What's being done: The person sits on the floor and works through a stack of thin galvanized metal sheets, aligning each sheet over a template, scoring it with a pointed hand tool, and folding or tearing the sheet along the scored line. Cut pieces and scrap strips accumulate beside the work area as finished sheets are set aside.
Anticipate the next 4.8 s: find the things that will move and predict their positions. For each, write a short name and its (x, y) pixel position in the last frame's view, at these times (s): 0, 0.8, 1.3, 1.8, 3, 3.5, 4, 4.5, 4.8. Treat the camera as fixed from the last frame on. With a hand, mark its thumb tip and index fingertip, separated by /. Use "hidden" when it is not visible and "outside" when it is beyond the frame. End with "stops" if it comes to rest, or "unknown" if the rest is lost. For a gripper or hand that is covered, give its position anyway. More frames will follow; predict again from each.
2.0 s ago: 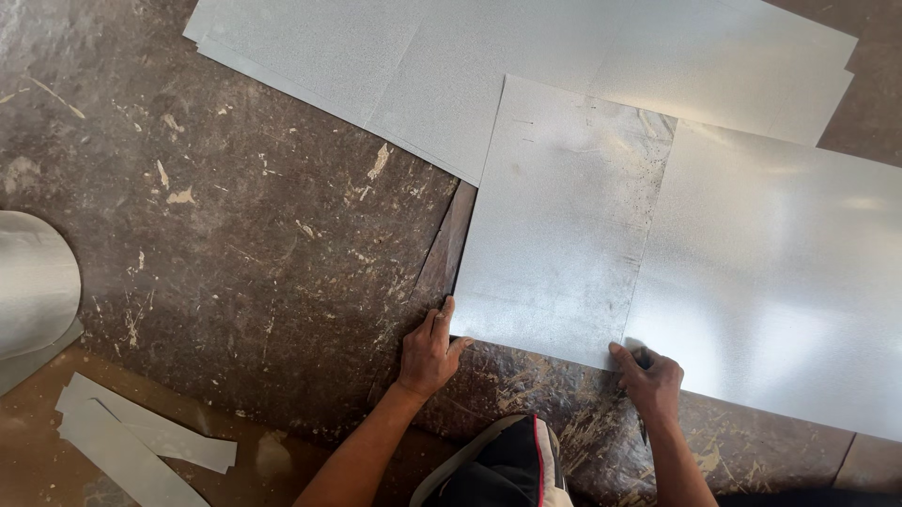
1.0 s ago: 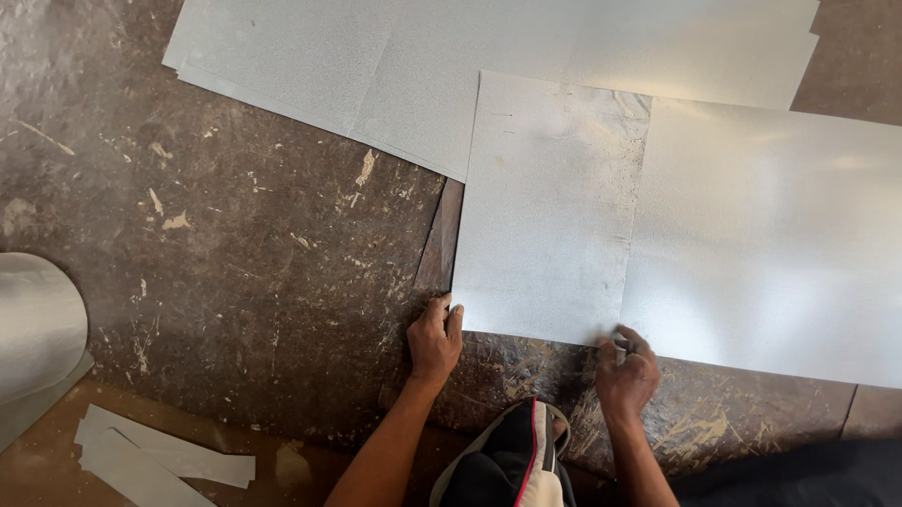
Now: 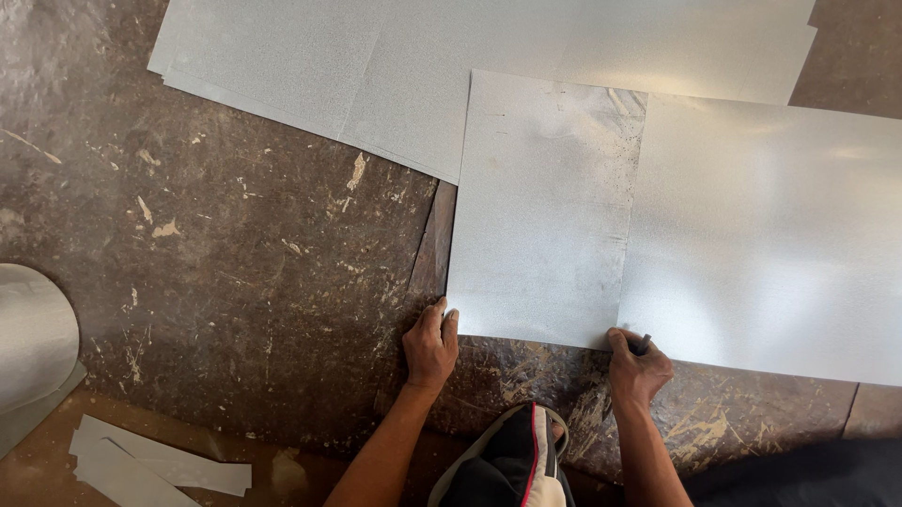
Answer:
dark pointed metal scribe: (637, 352) (646, 359) (649, 351) (640, 375) (645, 337) (645, 337) (649, 341) hidden hidden
small rectangular metal template sheet: (544, 211) (550, 217) (553, 211) (556, 209) (553, 210) (553, 210) (552, 211) (535, 248) (535, 251)
left hand: (455, 313)/(445, 299) (460, 324)/(450, 310) (465, 320)/(453, 304) (464, 320)/(452, 305) (461, 315)/(451, 299) (462, 315)/(452, 300) (464, 316)/(453, 302) (489, 359)/(461, 318) (496, 352)/(469, 313)
right hand: (616, 333)/(619, 336) (620, 346)/(626, 347) (626, 338)/(629, 339) (630, 339)/(633, 331) (628, 328)/(634, 325) (627, 328)/(633, 326) (624, 326)/(636, 328) (636, 339)/(663, 329) (637, 337)/(658, 336)

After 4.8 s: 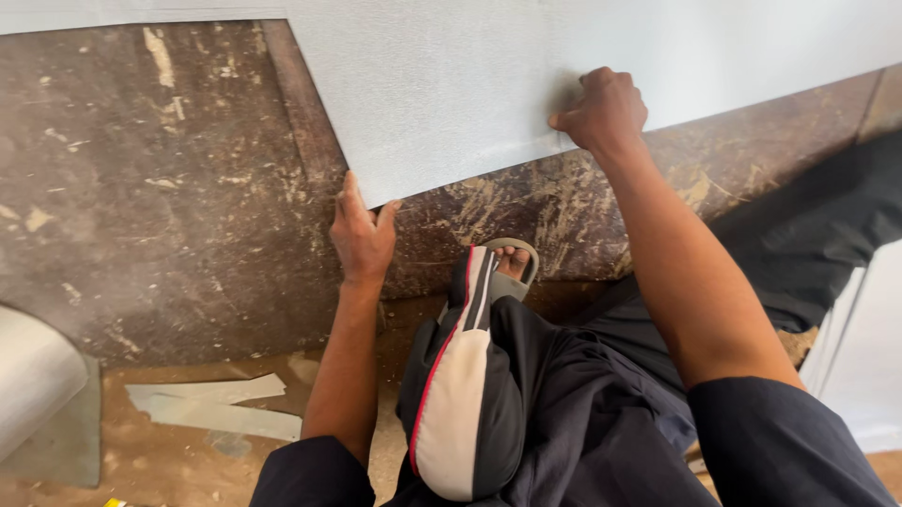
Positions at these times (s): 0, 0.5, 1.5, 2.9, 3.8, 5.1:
dark pointed metal scribe: hidden hidden outside (641, 115) (673, 182) (675, 188)
small rectangular metal template sheet: (430, 56) (415, 2) (420, 5) (420, 5) (420, 5) (533, 19)
long galvanized metal sheet: (655, 31) (655, 31) (655, 31) (655, 31) (655, 31) (704, 13)
left hand: (397, 201)/(349, 171) (525, 43)/outside (531, 7)/outside (572, 154)/(542, 56) (487, 167)/(449, 128) (248, 174)/(242, 188)
right hand: (552, 120)/(577, 108) (552, 120)/(578, 113) outside (619, 93)/(609, 128) (672, 177)/(659, 166) (652, 159)/(649, 157)

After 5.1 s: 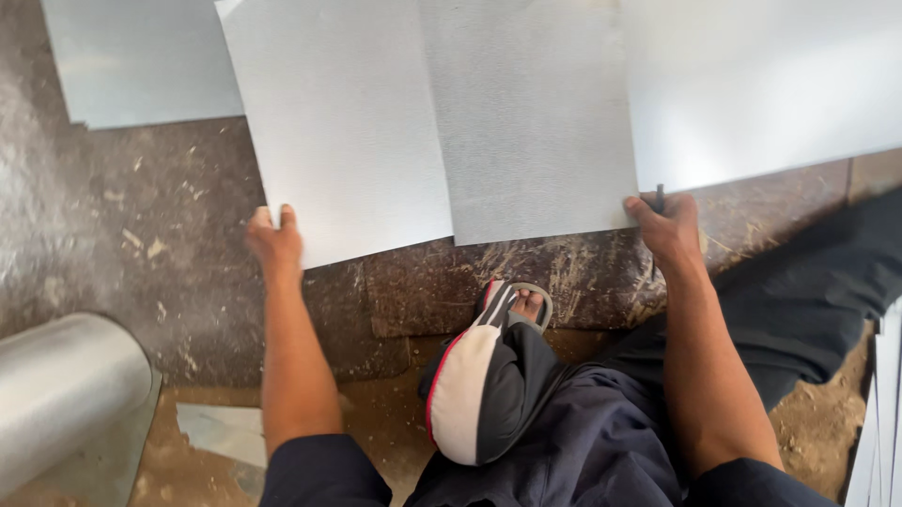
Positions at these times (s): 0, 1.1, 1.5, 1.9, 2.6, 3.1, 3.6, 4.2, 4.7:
dark pointed metal scribe: (657, 225) (610, 182) (614, 189) (614, 190) (610, 183) (615, 184) (608, 183) (611, 183) (617, 180)
small rectangular metal template sheet: (533, 99) (504, 140) (495, 150) (492, 154) (505, 146) (494, 136) (495, 87) (479, 96) (479, 96)
long galvanized metal sheet: (655, 77) (492, 143) stops
left hand: (287, 202)/(282, 214) (431, 201)/(403, 145) (437, 213)/(398, 153) (437, 216)/(404, 154) (438, 207)/(402, 149) (433, 211)/(401, 144) (426, 209)/(405, 149) (427, 208)/(406, 149) (436, 221)/(410, 158)
right hand: (630, 199)/(631, 199) (590, 189)/(590, 183) (595, 192)/(598, 191) (591, 189)/(600, 187) (596, 191)/(596, 183) (596, 183)/(606, 184) (589, 187)/(597, 180) (591, 187)/(604, 181) (589, 192)/(603, 198)

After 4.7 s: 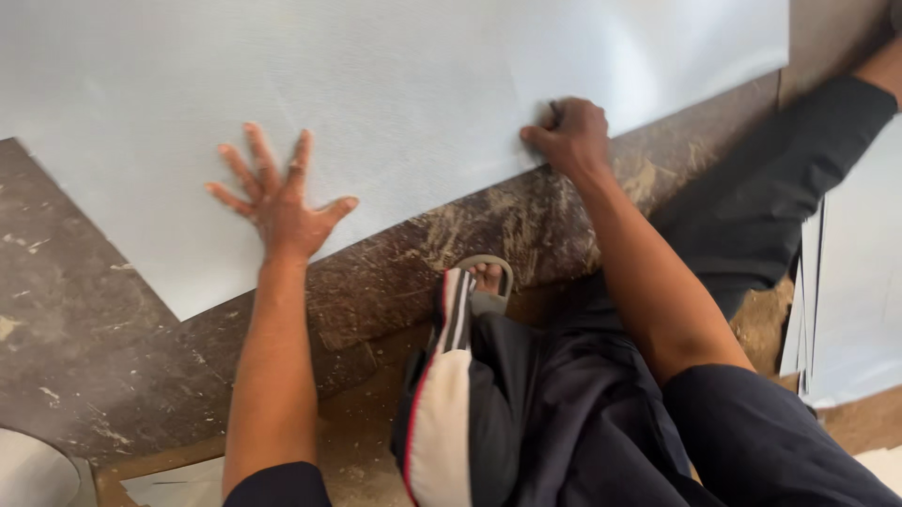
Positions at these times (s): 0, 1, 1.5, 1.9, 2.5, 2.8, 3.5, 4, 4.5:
dark pointed metal scribe: (555, 113) (591, 81) outside outside (567, 130) (560, 133) (587, 195) (745, 51) (581, 141)
small rectangular metal template sheet: (402, 85) (402, 85) (402, 85) (402, 85) (402, 85) (402, 85) (402, 85) (402, 85) (247, 94)
long galvanized metal sheet: (430, 77) (430, 77) (430, 77) (430, 77) (430, 77) (430, 77) (430, 77) (430, 77) (357, 77)
left hand: (365, 205)/(310, 133) (494, 52)/outside (492, 39)/outside (491, 46)/outside (491, 64)/outside (526, 158)/(489, 70) (525, 157)/(492, 65) (432, 133)/(369, 84) (287, 197)/(228, 147)
right hand: (528, 132)/(544, 136) (571, 42)/(560, 98) outside outside (555, 121)/(561, 150) (553, 122)/(556, 152) (557, 191)/(574, 221) (701, 55)/(697, 79) (549, 157)/(570, 122)

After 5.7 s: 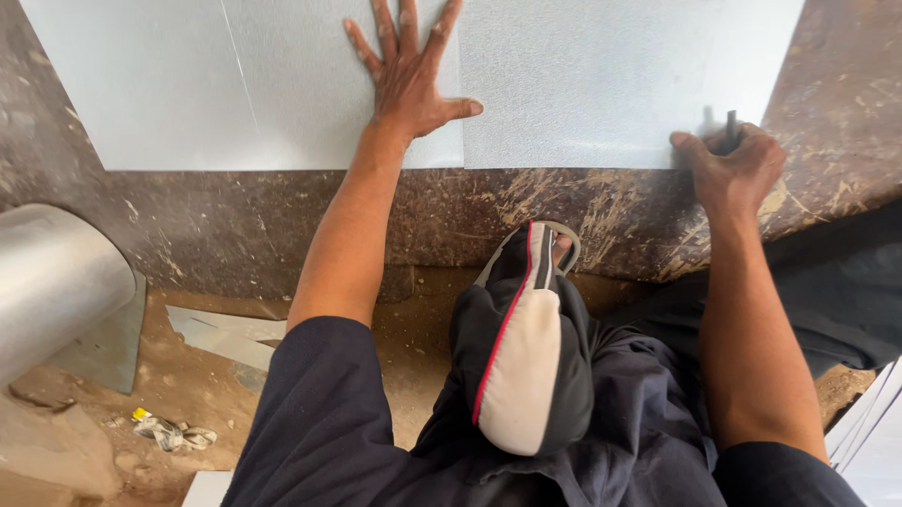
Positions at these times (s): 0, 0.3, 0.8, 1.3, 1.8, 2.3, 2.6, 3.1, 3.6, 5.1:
dark pointed metal scribe: (730, 135) (737, 136) (734, 132) (729, 130) (728, 125) (727, 127) (729, 126) (731, 130) (730, 131) (806, 86)
small rectangular metal template sheet: (599, 35) (582, 41) (578, 25) outside outside outside stops
left hand: (485, 115)/(457, 3) (483, 103)/(460, 8) (483, 97)/outside (476, 99)/outside (478, 97)/outside (480, 95)/outside (481, 95)/outside (483, 99)/outside (481, 94)/outside (697, 34)/outside
right hand: (686, 133)/(704, 143) (688, 139)/(702, 147) (692, 132)/(702, 135) (681, 128)/(700, 143) (681, 129)/(700, 147) (679, 127)/(702, 146) (680, 127)/(701, 147) (689, 128)/(701, 148) (686, 131)/(699, 144) (824, 25)/(766, 61)

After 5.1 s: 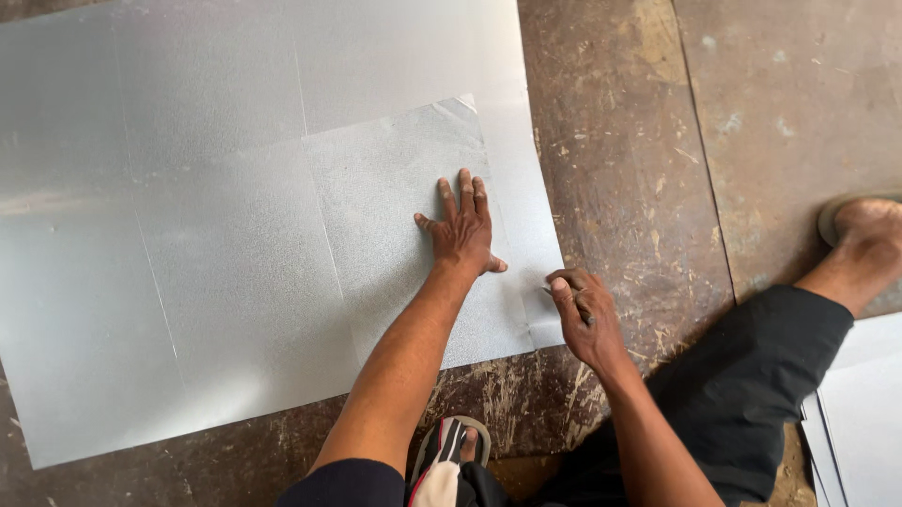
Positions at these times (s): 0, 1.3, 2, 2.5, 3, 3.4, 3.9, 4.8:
dark pointed metal scribe: (575, 301) (550, 308) (548, 292) (580, 391) (597, 323) (609, 367) (565, 237) (666, 408)
small rectangular metal template sheet: (417, 232) (417, 232) (417, 232) (417, 232) (417, 232) (432, 247) (407, 152) (357, 283)
long galvanized metal sheet: (261, 275) (261, 275) (261, 275) (261, 275) (261, 275) (298, 260) (259, 159) (385, 138)
left hand: (508, 272)/(477, 180) (506, 278)/(486, 186) (529, 354)/(498, 271) (530, 351)/(500, 272) (424, 394)/(388, 352) (378, 372)/(398, 351) (356, 259)/(358, 220) (423, 364)/(414, 313)
right hand: (558, 272)/(551, 285) (538, 307)/(547, 334) (542, 284)/(539, 305) (555, 382)/(554, 387) (578, 313)/(577, 318) (578, 341)/(584, 354) (537, 196)/(545, 221) (641, 373)/(617, 379)

